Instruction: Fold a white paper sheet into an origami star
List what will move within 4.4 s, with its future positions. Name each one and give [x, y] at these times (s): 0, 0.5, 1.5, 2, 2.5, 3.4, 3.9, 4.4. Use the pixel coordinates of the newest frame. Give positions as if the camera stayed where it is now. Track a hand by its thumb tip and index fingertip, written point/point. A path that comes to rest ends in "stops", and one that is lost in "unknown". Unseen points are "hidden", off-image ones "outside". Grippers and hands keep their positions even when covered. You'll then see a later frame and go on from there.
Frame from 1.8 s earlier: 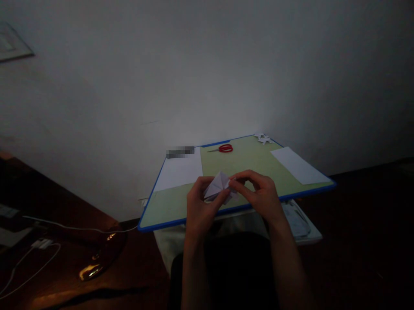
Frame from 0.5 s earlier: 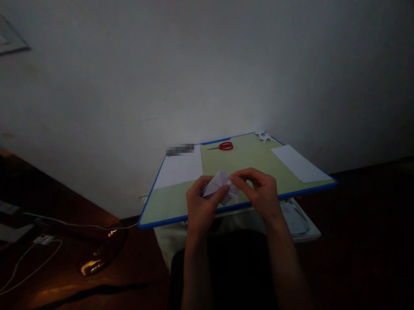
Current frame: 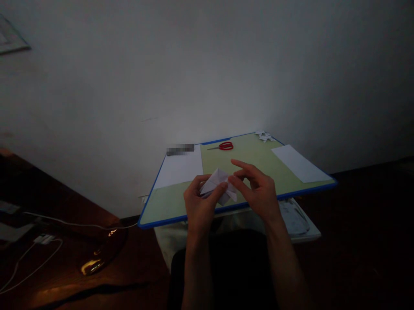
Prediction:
left hand: [228, 183]/[217, 180] [226, 183]/[214, 180] [221, 182]/[195, 168] [222, 182]/[199, 167] [218, 182]/[197, 168] [220, 179]/[198, 168] [223, 179]/[200, 165] [224, 180]/[201, 164]
right hand: [229, 180]/[229, 166] [228, 178]/[228, 181] [230, 182]/[232, 189] [230, 180]/[230, 185] [229, 180]/[230, 187] [228, 180]/[230, 180] [231, 179]/[233, 181] [231, 179]/[233, 182]

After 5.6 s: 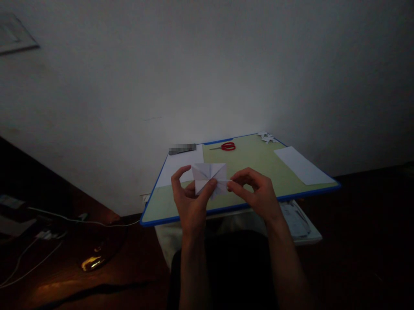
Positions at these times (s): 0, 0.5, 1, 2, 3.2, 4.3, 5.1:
white folded origami paper: [212, 178] [214, 178] [215, 178] [218, 180] [221, 189] [225, 191] [225, 185]
left hand: [217, 180]/[189, 169] [220, 181]/[193, 167] [217, 178]/[207, 172] [222, 178]/[206, 166] [230, 187]/[222, 180] [231, 188]/[226, 180] [233, 186]/[229, 177]
right hand: [227, 185]/[233, 180] [228, 183]/[228, 185] [227, 182]/[229, 176] [232, 178]/[233, 178] [231, 189]/[228, 189] [233, 187]/[228, 188] [232, 178]/[230, 172]

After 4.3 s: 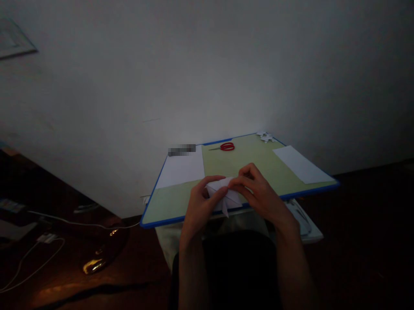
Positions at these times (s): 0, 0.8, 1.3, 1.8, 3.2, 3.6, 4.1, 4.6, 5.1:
right hand: [232, 187]/[227, 188] [231, 179]/[228, 173] [231, 181]/[226, 182] [231, 182]/[228, 182] [227, 181]/[226, 181] [227, 183]/[226, 183] [226, 183]/[225, 184] [230, 182]/[230, 181] [228, 184]/[230, 182]

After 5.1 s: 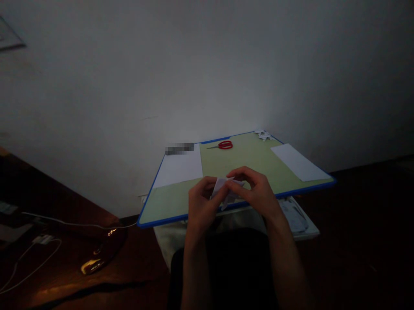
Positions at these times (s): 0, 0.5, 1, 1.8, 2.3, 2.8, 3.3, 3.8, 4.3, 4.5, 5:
white folded origami paper: [226, 190] [227, 193] [229, 192] [227, 195] [225, 197] [223, 195] [224, 189] [225, 188] [225, 193] [226, 196] [221, 179]
left hand: [233, 187]/[226, 186] [233, 188]/[225, 191] [232, 185]/[229, 181] [232, 185]/[228, 187] [226, 183]/[224, 188] [222, 182]/[223, 184] [219, 179]/[223, 185] [232, 184]/[229, 185] [231, 190]/[230, 194] [233, 192]/[230, 199] [213, 183]/[214, 175]
right hand: [227, 182]/[229, 180] [228, 182]/[231, 185] [231, 179]/[232, 182] [228, 181]/[230, 187] [226, 180]/[227, 187] [225, 179]/[225, 185] [227, 178]/[228, 181] [230, 176]/[230, 178] [227, 185]/[229, 188] [230, 180]/[235, 192] [229, 175]/[231, 175]

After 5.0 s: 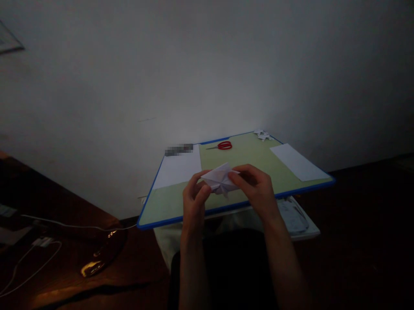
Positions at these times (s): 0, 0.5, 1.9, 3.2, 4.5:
left hand: [212, 184]/[214, 176] [218, 177]/[209, 174] [227, 188]/[222, 183] [230, 187]/[222, 180] [225, 185]/[218, 178]

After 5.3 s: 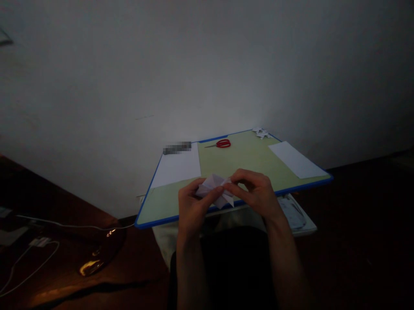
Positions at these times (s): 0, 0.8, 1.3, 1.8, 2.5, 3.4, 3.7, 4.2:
white folded origami paper: [216, 189] [215, 187] [216, 193] [217, 195] [220, 195] [222, 198] [220, 192] [218, 188]
left hand: [223, 187]/[218, 186] [223, 185]/[217, 185] [225, 190]/[221, 190] [223, 191]/[221, 190] [222, 189]/[221, 190] [229, 192]/[227, 195] [225, 186]/[223, 189] [220, 180]/[216, 180]
right hand: [226, 184]/[229, 189] [226, 180]/[227, 180] [224, 186]/[224, 187] [222, 190]/[223, 190] [225, 184]/[225, 191] [232, 188]/[230, 194] [229, 182]/[227, 188] [221, 185]/[219, 181]

